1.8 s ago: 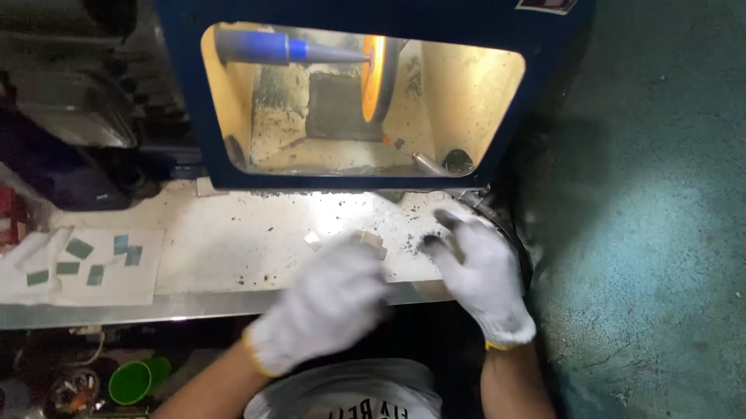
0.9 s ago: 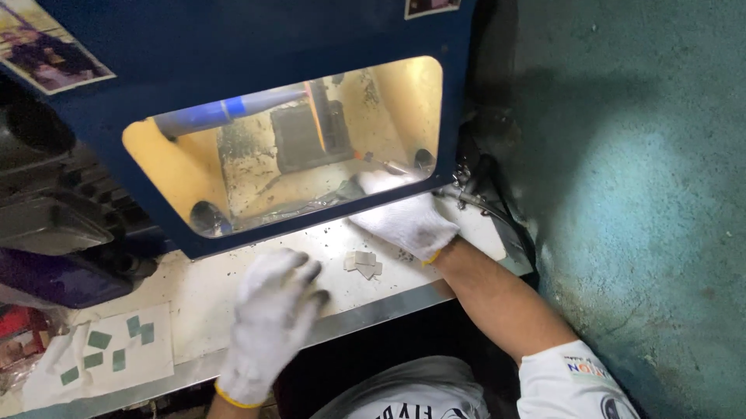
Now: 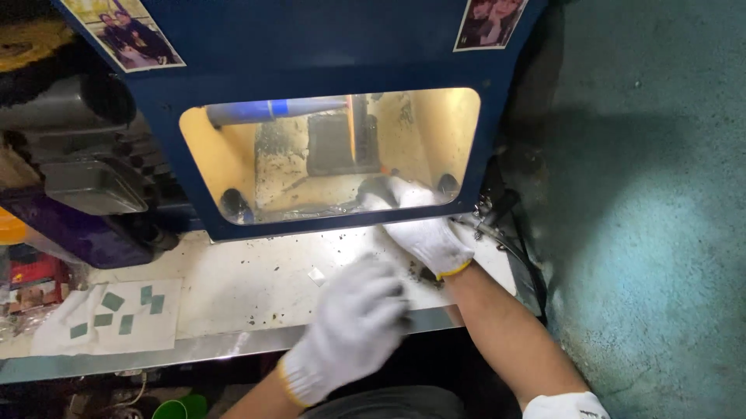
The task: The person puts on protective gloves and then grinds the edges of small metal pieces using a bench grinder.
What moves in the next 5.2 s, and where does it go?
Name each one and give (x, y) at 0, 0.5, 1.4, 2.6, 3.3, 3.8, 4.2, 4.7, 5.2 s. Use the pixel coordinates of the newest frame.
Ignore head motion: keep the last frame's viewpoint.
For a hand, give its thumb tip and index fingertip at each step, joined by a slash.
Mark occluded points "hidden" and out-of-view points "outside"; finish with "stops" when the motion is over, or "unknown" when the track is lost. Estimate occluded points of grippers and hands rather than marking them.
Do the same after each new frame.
small rectangular metal piece: (316, 275) (316, 275) hidden (368, 173) hidden hidden (369, 224) stops
green polishing compound bar: (374, 187) (346, 168) hidden (484, 214) stops
left hand: (408, 310)/(409, 291) (309, 288)/(305, 260) (338, 249)/(344, 255) (356, 180)/(360, 176) (383, 298)/(364, 298) (471, 371)/(464, 351) (398, 282)/(420, 324) (454, 361)/(464, 336) (501, 407)/(494, 400)
right hand: (353, 191)/(368, 184) (328, 176)/(344, 170) (493, 230)/(475, 214) (356, 161)/(371, 158) (402, 238)/(427, 239) (368, 256)/(390, 223) (369, 257)/(394, 219) (379, 272)/(400, 236) (411, 276)/(424, 229)

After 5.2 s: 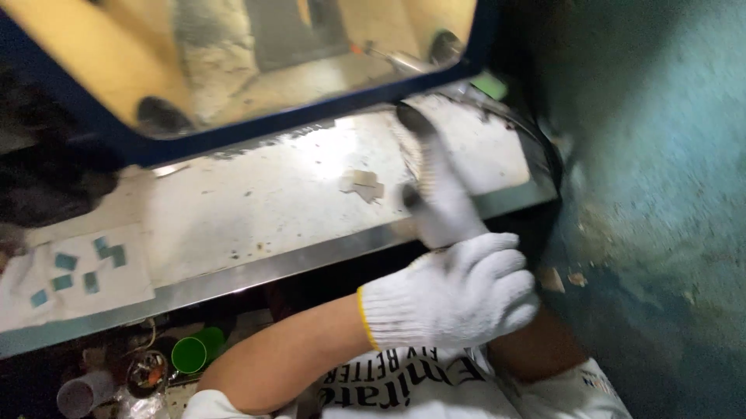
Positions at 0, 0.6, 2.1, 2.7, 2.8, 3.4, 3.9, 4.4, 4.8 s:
left hand: (530, 304)/(518, 297) (459, 255)/(471, 252) (532, 277)/(536, 277) (397, 231)/(383, 235) (353, 202)/(341, 203) (362, 112)/(348, 95) (371, 108)/(372, 90) (369, 101)/(366, 96) (338, 73)/(339, 61)
right hand: (407, 176)/(416, 114) (557, 105)/(538, 86) (402, 184)/(401, 135) (366, 103)/(368, 103) (342, 116)/(358, 117) (364, 121)/(382, 94) (366, 107)/(386, 94) (380, 105)/(399, 106) (345, 68)/(357, 61)

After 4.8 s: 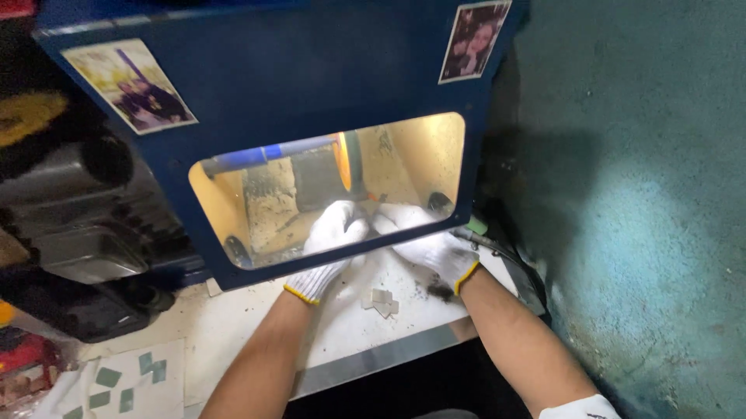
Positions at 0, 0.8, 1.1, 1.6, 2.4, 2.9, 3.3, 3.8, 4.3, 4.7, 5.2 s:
small rectangular metal piece: hidden hidden hidden hidden hidden hidden hidden hidden (370, 207) (365, 193) (357, 198)
left hand: (364, 217)/(364, 209) (342, 215)/(352, 198) (348, 210)/(354, 189) (348, 209)/(350, 196) (354, 214)/(356, 187) (350, 207)/(354, 173) (347, 203)/(351, 177) (346, 198)/(350, 177) (353, 214)/(362, 208) (353, 210)/(360, 199) (344, 206)/(349, 192)
right hand: (370, 215)/(377, 209) (357, 174)/(349, 192) (351, 180)/(347, 196) (343, 184)/(343, 193) (357, 194)/(356, 197) (344, 198)/(344, 198) (344, 206)/(343, 205) (348, 207)/(346, 204) (375, 198)/(383, 211) (363, 180)/(356, 198) (357, 179)/(342, 191)

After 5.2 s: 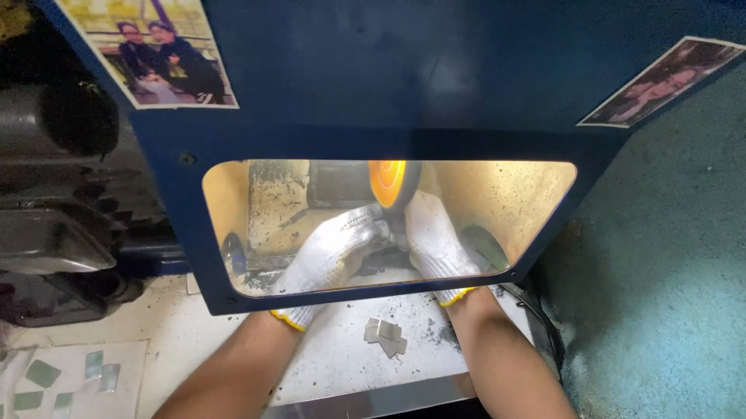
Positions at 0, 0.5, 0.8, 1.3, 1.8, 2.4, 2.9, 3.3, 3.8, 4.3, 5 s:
small rectangular metal piece: (391, 220) (382, 225) (377, 219) hidden hidden (381, 238) (380, 221) (382, 224) (383, 227) hidden hidden
left hand: (373, 224)/(381, 208) (377, 232)/(377, 219) (372, 223)/(373, 210) (378, 224)/(375, 206) (378, 230)/(379, 208) (377, 246)/(383, 218) (369, 233)/(373, 224) (379, 240)/(375, 232) (374, 236)/(369, 223) (385, 229)/(402, 215) (368, 199)/(388, 203)
right hand: (397, 197)/(373, 205) (379, 224)/(371, 230) (370, 218)/(368, 222) (368, 222)/(371, 220) (394, 225)/(392, 224) (390, 237)/(387, 247) (378, 222)/(379, 229) (385, 215)/(383, 214) (390, 217)/(378, 223) (401, 196)/(385, 208) (404, 184)/(386, 202)

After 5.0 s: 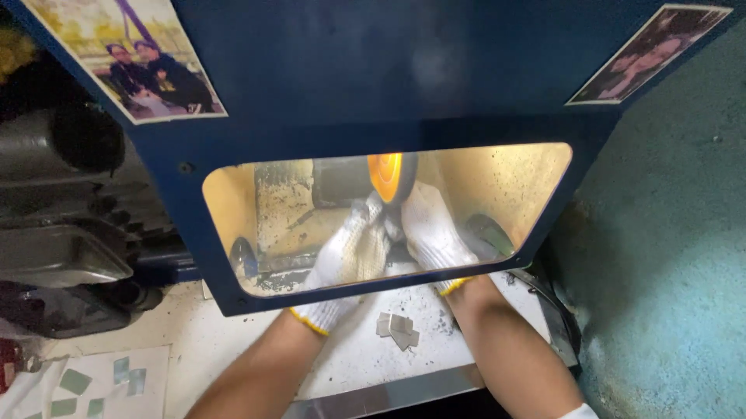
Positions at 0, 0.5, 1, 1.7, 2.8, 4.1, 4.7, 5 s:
left hand: (370, 193)/(390, 196) (372, 189)/(387, 204) (372, 194)/(381, 208) (394, 231)/(391, 210) (383, 223)/(381, 202) (389, 210)/(385, 198) (375, 225)/(375, 213) (382, 223)/(381, 213)
right hand: (407, 177)/(390, 196) (393, 186)/(381, 200) (377, 206)/(368, 213) (401, 215)/(400, 234) (381, 219)/(373, 221) (351, 228)/(357, 209) (385, 220)/(383, 209) (391, 211)/(388, 202)

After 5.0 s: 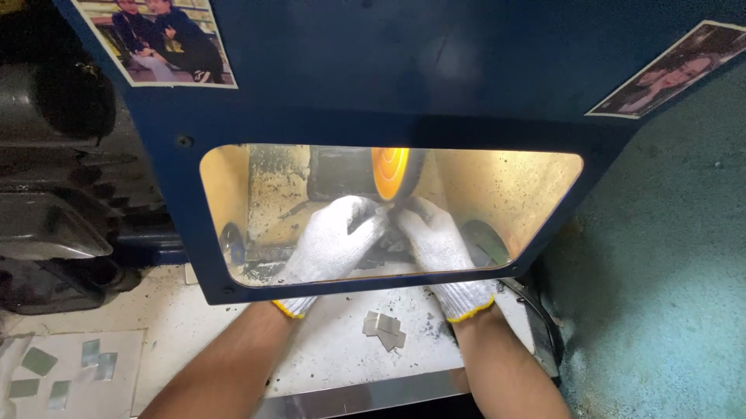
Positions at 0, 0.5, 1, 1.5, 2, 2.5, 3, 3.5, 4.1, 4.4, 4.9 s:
small rectangular metal piece: (388, 207) (381, 202) (373, 197) (381, 227) (386, 221) (390, 242) (393, 262) (396, 281) (394, 279) (395, 280) (397, 257)
left hand: (379, 221)/(378, 210) (379, 206)/(380, 203) (373, 208)/(374, 205) (378, 241)/(385, 221) (386, 230)/(386, 217) (375, 197)/(378, 188) (378, 199)/(378, 191) (380, 214)/(387, 214) (382, 217)/(389, 223) (378, 219)/(385, 226) (392, 265)/(404, 233)
right hand: (389, 209)/(386, 200) (388, 198)/(397, 188) (378, 198)/(398, 186) (383, 233)/(389, 223) (398, 216)/(392, 213) (384, 190)/(377, 206) (371, 215)/(364, 212) (401, 289)/(413, 300) (409, 282)/(411, 294) (408, 283)/(408, 296) (410, 259)/(409, 272)

